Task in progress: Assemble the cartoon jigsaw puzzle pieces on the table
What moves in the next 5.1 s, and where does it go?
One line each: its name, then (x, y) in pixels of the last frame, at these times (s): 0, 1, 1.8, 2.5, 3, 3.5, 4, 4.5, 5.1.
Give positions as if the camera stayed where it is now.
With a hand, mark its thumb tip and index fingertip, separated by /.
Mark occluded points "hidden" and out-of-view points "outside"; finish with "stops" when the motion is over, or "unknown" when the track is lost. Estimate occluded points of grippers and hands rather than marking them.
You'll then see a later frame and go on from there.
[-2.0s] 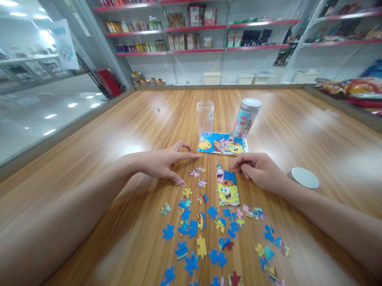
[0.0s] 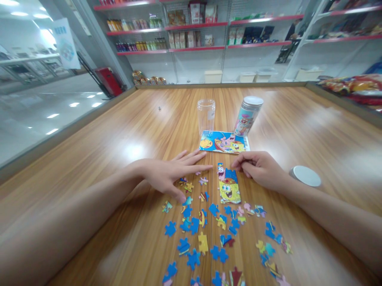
left hand: (179, 205)/(212, 165) (203, 198)/(218, 158) (203, 209)/(218, 161) (201, 210)/(218, 162) (196, 214)/(218, 164) unknown

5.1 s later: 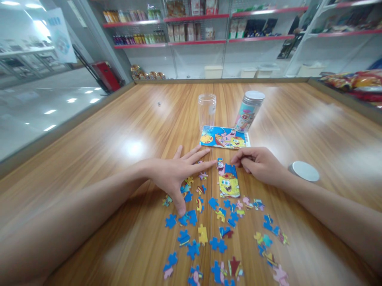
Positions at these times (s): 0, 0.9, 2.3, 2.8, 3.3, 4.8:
left hand: (180, 216)/(217, 160) (174, 210)/(215, 164) (184, 210)/(184, 212) (185, 211)/(193, 216) unknown

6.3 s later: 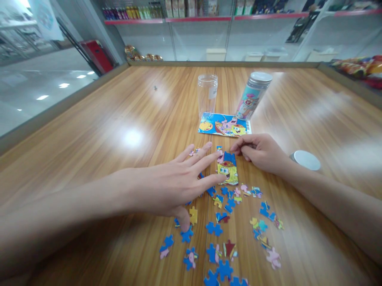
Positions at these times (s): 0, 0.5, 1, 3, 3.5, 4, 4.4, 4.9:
left hand: (189, 221)/(225, 178) (197, 225)/(229, 178) (180, 226)/(230, 183) unknown
right hand: (242, 150)/(233, 152) (243, 150)/(233, 152) (243, 149)/(234, 153) (245, 150)/(231, 151) (245, 150)/(231, 152) (244, 149)/(232, 149) (257, 179)/(269, 186) (280, 228)/(302, 217)

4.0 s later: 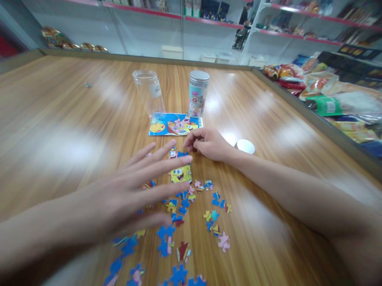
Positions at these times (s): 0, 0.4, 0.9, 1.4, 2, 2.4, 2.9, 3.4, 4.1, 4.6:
pink puzzle piece: (199, 185) (199, 185) (199, 185) (199, 185) (199, 167) (199, 157) (199, 157) (193, 158) (183, 155) (181, 156)
blue multicolored puzzle piece: (208, 185) (208, 185) (208, 185) (221, 196) stops
blue, red and yellow puzzle piece: (226, 206) (226, 206) (227, 207) (238, 226) stops
left hand: (164, 195)/(183, 181) (150, 171)/(163, 163) (153, 170)/(165, 165) (160, 174)/(177, 165) (165, 180)/(181, 171) (165, 181)/(181, 172) (165, 181)/(180, 172) (166, 182)/(181, 172) (165, 187)/(181, 175) (165, 187)/(182, 175)
right hand: (197, 146)/(186, 147) (211, 173)/(221, 176) (231, 212)/(244, 197) (223, 204)/(239, 191) (204, 167)/(205, 166) (203, 157)/(204, 158) (201, 158)/(202, 157) (197, 156)/(198, 159) (186, 155)/(186, 155) (184, 155)/(183, 156)

